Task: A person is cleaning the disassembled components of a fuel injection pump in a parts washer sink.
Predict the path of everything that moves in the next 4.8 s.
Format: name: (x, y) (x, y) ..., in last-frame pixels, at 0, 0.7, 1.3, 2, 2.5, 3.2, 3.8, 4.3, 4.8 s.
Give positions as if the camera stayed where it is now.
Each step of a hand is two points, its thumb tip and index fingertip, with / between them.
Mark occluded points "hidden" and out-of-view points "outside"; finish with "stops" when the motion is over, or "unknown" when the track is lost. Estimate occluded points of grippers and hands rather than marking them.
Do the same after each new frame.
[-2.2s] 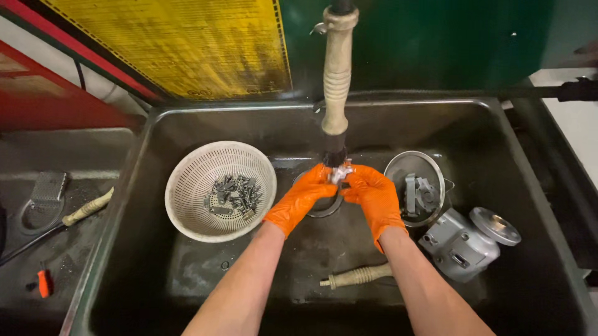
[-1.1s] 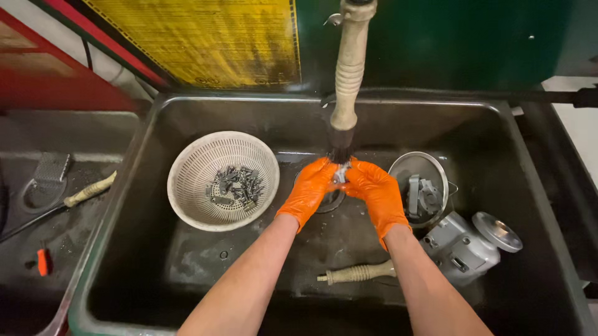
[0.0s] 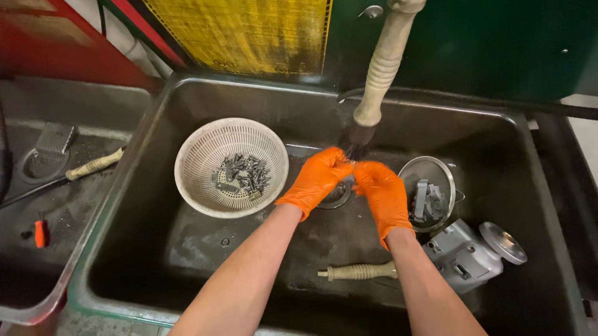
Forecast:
white plastic colander: (232, 168) (232, 168) (232, 168) (232, 168) (232, 168) (232, 168) (232, 168) (239, 167) (295, 175)
hand brush with red collar: (370, 272) (370, 272) (370, 272) (370, 272) (370, 272) (370, 272) (370, 272) (363, 243) (433, 256)
small silver pump component: (350, 165) (347, 168) (355, 174) (354, 169) (340, 158) (350, 159) (426, 188) hidden hidden
left hand: (352, 166)/(347, 163) (340, 164)/(338, 158) (355, 172)/(354, 171) (352, 165)/(344, 179) (334, 161)/(327, 165) (346, 161)/(337, 168) (234, 177)/(237, 154) (213, 144)/(213, 136) (257, 143)/(249, 148)
right hand: (360, 171)/(360, 166) (353, 176)/(348, 185) (380, 166)/(368, 178) (352, 176)/(355, 171) (340, 161)/(339, 178) (357, 173)/(366, 182) (410, 208)/(416, 206) (377, 270)/(384, 259) (416, 278)/(408, 269)

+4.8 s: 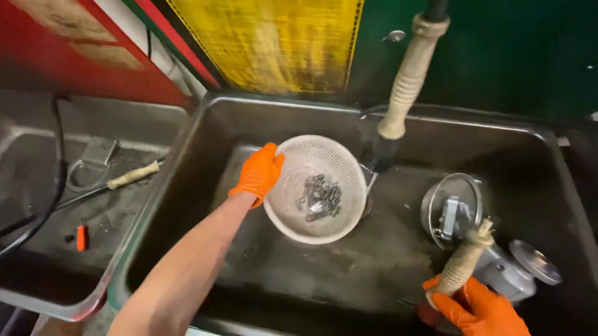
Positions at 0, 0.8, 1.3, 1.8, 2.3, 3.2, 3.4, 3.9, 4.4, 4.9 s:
white plastic colander: (315, 189) (349, 195) (350, 201) (350, 201) (350, 202) (352, 202) (348, 208) stops
hand brush with red collar: (456, 273) (481, 276) (477, 282) (487, 276) (438, 205) (376, 215) (369, 224) (421, 204) (432, 208) (449, 204)
left hand: (280, 157)/(272, 163) (317, 167)/(307, 156) (416, 136)/(418, 115) (325, 176)/(309, 144) (308, 190)/(313, 166) (316, 195)/(309, 176) (304, 198)/(304, 179) (341, 213)/(338, 201) (345, 204)/(341, 203) (348, 201)/(351, 207)
right hand: (438, 296)/(430, 286) (455, 289)/(444, 271) (451, 296)/(441, 279) (457, 284)/(448, 267) (393, 200)/(400, 199) (343, 220)/(347, 209) (352, 227)/(347, 217) (392, 209)/(386, 198) (393, 213)/(392, 198) (400, 198)/(401, 186)

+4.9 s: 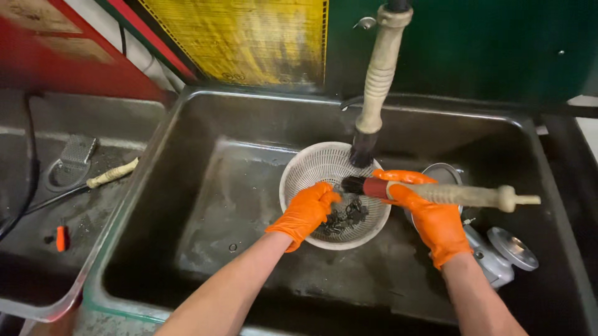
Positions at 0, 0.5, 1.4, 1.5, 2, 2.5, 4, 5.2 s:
hand brush with red collar: (430, 193) (437, 187) (411, 200) (408, 206) (405, 208) (414, 213) (435, 202) (580, 185)
left hand: (334, 193)/(337, 198) (343, 187)/(346, 189) (341, 195)/(355, 173) (340, 176)/(351, 178) (338, 181)/(346, 190) (347, 184)/(360, 173) (349, 161)/(353, 163) (362, 228)/(364, 216)
right hand: (383, 188)/(384, 176) (386, 184)/(388, 171) (363, 199)/(365, 182) (361, 198)/(364, 182) (362, 200)/(361, 187) (366, 201)/(367, 182) (390, 190)/(394, 176) (529, 175)/(515, 173)

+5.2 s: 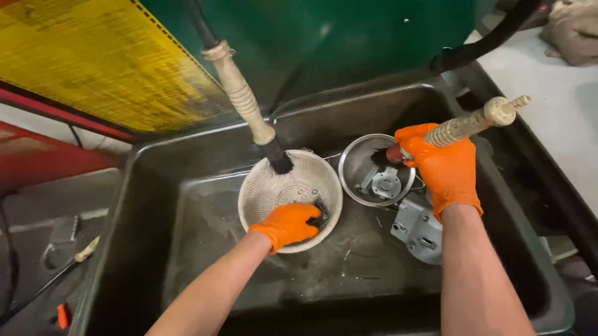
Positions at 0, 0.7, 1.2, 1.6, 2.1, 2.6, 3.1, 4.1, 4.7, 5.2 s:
white plastic colander: (291, 201) (291, 201) (291, 201) (291, 201) (291, 201) (291, 201) (291, 201) (288, 206) (264, 224) (265, 225)
hand brush with red collar: (447, 133) (476, 124) (478, 126) (475, 123) (485, 125) (482, 125) (447, 130) (425, 208) (399, 165) (432, 162)
metal mesh strainer: (377, 170) (377, 170) (377, 170) (378, 161) (379, 168) (373, 171) (373, 171) (373, 171) (362, 169) (387, 168)
aluminium pump housing: (420, 231) (420, 231) (420, 231) (420, 231) (420, 231) (420, 231) (420, 231) (408, 260) (400, 259) (400, 259)
left hand: (316, 227)/(318, 215) (376, 192)/(372, 200) (372, 193)/(370, 180) (353, 191)/(369, 195) (364, 192)/(379, 185) (340, 182)/(344, 196) (304, 227)/(306, 205) (306, 235)/(305, 214) (280, 259)/(281, 242) (282, 257)/(281, 242)
right hand: (402, 138)/(400, 139) (415, 128)/(430, 127) (415, 127)/(430, 130) (438, 136)/(427, 123) (442, 128)/(437, 117) (440, 132)/(435, 117) (410, 144)/(403, 129) (433, 230)/(444, 216) (384, 177)/(393, 176) (410, 178)/(411, 182)

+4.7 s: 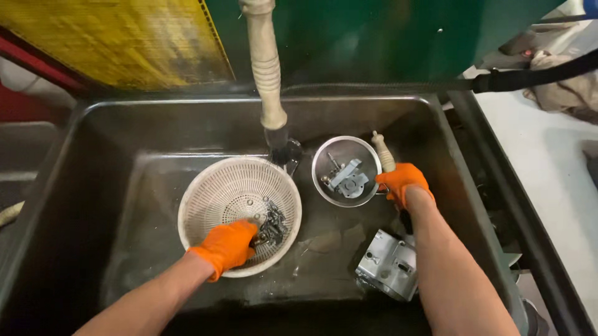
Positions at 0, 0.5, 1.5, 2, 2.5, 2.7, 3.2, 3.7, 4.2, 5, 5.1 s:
hand brush with red collar: (391, 174) (423, 176) (467, 283) (473, 286) (478, 289) (491, 307) (407, 289) (303, 295) (301, 289) (331, 285) (289, 316)
metal mesh strainer: (347, 171) (374, 175) (377, 187) stops
small flat metal plate: hidden hidden hidden hidden hidden hidden (271, 231) (248, 216) (249, 220) (255, 219) (259, 220)
left hand: (252, 254)/(254, 236) (254, 253)/(254, 237) (316, 172)/(317, 166) (362, 200)/(376, 200) (276, 237)/(278, 234) (262, 229)/(269, 228) (271, 235)/(276, 222) (240, 193)/(267, 190) (239, 198)/(261, 193) (249, 203)/(277, 201) (251, 203)/(275, 199)
right hand: (375, 184)/(381, 183) (401, 189)/(399, 193) (479, 271)/(454, 252) unknown

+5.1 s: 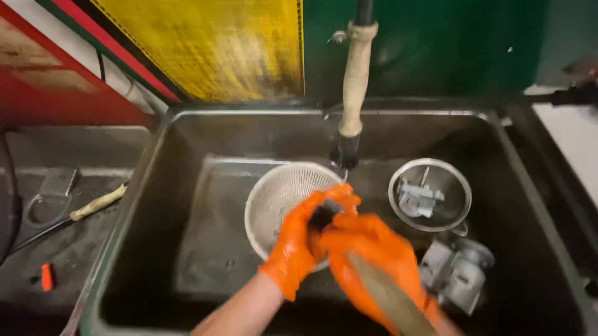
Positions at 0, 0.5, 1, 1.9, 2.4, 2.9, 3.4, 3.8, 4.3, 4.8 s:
hand brush with red collar: (376, 285) (382, 259) (411, 259) (425, 229) (446, 243) (444, 276) (430, 281) (461, 270) (417, 246) (396, 282)
small flat metal plate: (329, 209) (327, 216) (328, 201) (340, 208) (336, 208) (337, 216) (334, 230) (333, 222) (308, 218) (300, 231)
left hand: (324, 193)/(343, 191) (330, 199)/(341, 193) (324, 196)/(341, 192) (331, 192)/(353, 189) (325, 191)/(349, 195) (331, 192)/(358, 195) (327, 199)/(353, 200) (333, 191)/(348, 213) (304, 181)/(352, 185) (292, 174)/(341, 183)
right hand: (338, 249)/(328, 240) (350, 249)/(340, 232) (358, 231)/(349, 224) (385, 237)/(373, 200) (388, 209)/(387, 215) (385, 238)/(374, 232) (361, 244)/(348, 233) (389, 242)/(379, 237) (345, 228)/(348, 227) (323, 241)/(313, 240)

